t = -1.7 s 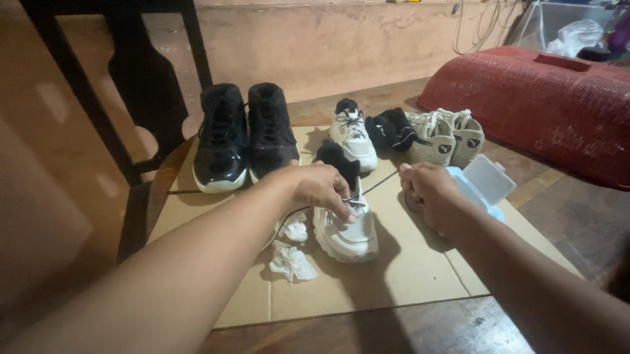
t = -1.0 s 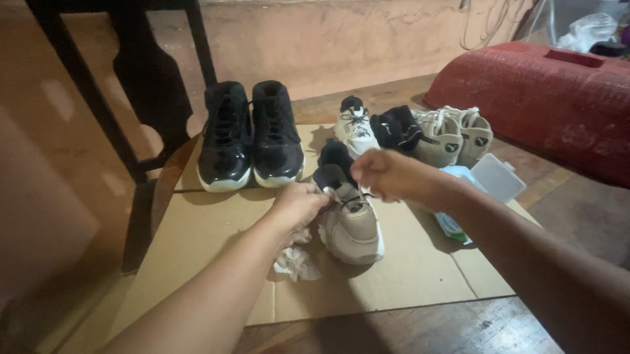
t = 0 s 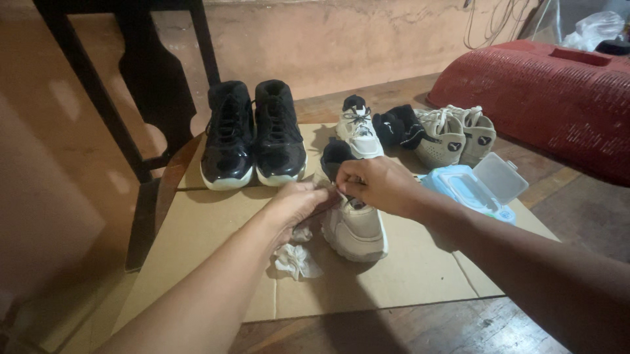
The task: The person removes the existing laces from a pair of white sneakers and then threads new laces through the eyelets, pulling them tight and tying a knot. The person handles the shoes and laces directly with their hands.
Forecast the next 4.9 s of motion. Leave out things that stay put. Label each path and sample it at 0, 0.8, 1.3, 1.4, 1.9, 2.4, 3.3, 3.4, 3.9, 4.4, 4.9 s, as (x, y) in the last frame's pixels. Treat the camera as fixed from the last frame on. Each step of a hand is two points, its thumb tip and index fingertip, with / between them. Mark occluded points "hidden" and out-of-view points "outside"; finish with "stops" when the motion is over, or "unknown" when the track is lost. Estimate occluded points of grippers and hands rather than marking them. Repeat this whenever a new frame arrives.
white sneaker with black collar: (351, 218) (341, 210) stops
white shoelace: (343, 196) (291, 197) (310, 193) (311, 194) (328, 177) (351, 193) (351, 190) (351, 186) (347, 191) (350, 188) (354, 191)
left hand: (331, 193)/(340, 194) (252, 163)/(256, 165) (292, 195)/(287, 192) (309, 199)/(301, 184) (312, 114)/(317, 143) (357, 174)/(360, 177) (339, 168)/(347, 157) (338, 172)/(341, 159) (351, 165)/(342, 169) (339, 183)/(341, 182) (345, 188)/(346, 182)
right hand: (343, 188)/(341, 179) (340, 207)/(339, 180) (343, 205)/(342, 182) (346, 195)/(346, 175) (369, 176)/(361, 182) (420, 157)/(390, 160) (376, 159)/(371, 168) (366, 170)/(369, 179) (366, 180)/(361, 190) (367, 182)/(366, 187) (369, 183)/(366, 188)

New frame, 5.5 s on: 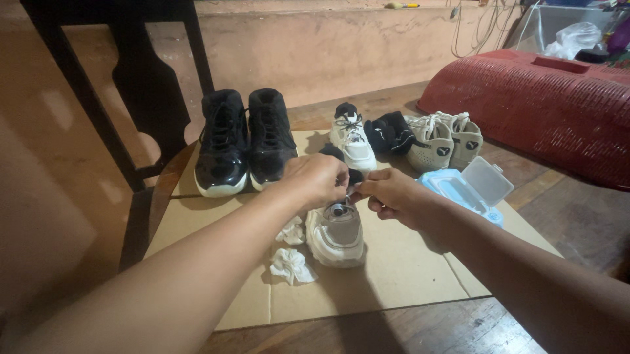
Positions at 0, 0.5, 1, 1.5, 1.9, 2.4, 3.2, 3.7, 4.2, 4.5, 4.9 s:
white shoelace: (346, 198) (354, 183) (402, 167) (386, 171) (334, 194) (340, 194) (332, 200) stops
left hand: (341, 194)/(339, 190) (342, 195)/(328, 187) (337, 176)/(329, 183) (328, 178)/(325, 180) (324, 181)/(309, 187) (312, 188)/(314, 193) (311, 181)/(310, 191) (321, 186)/(313, 181) (309, 181)/(313, 178) (319, 181)/(320, 178) (316, 184)/(318, 178)
right hand: (358, 189)/(356, 194) (373, 184)/(369, 187) (465, 143)/(457, 139) (429, 129)/(425, 129) (332, 174)/(328, 167) (343, 178)/(340, 177) (329, 182)/(329, 177) (337, 181)/(339, 175) (336, 192)/(337, 184) (333, 186)/(337, 179) (334, 184)/(336, 183)

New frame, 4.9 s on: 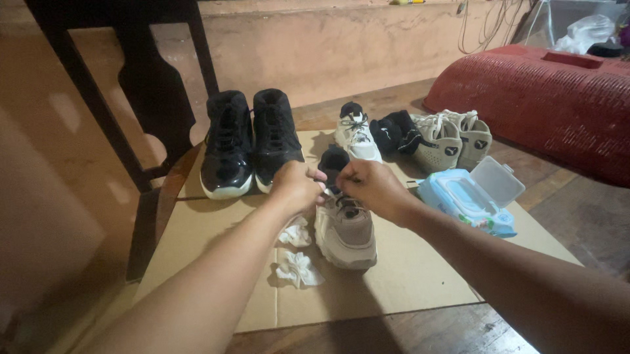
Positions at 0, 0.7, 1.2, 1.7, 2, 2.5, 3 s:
white shoelace: (338, 198) (337, 201) (331, 199) (335, 200) (332, 194) (316, 189) (285, 194)
left hand: (322, 185)/(324, 180) (329, 193)/(322, 183) (324, 191)/(325, 187) (321, 189)/(313, 171) (321, 188)/(317, 183) (294, 185)/(297, 195) (242, 196)/(237, 197)
right hand: (340, 186)/(343, 185) (338, 185)/(342, 183) (339, 191)/(338, 186) (340, 192)/(337, 185) (337, 192)/(335, 181) (334, 204)/(330, 175) (339, 183)/(337, 162)

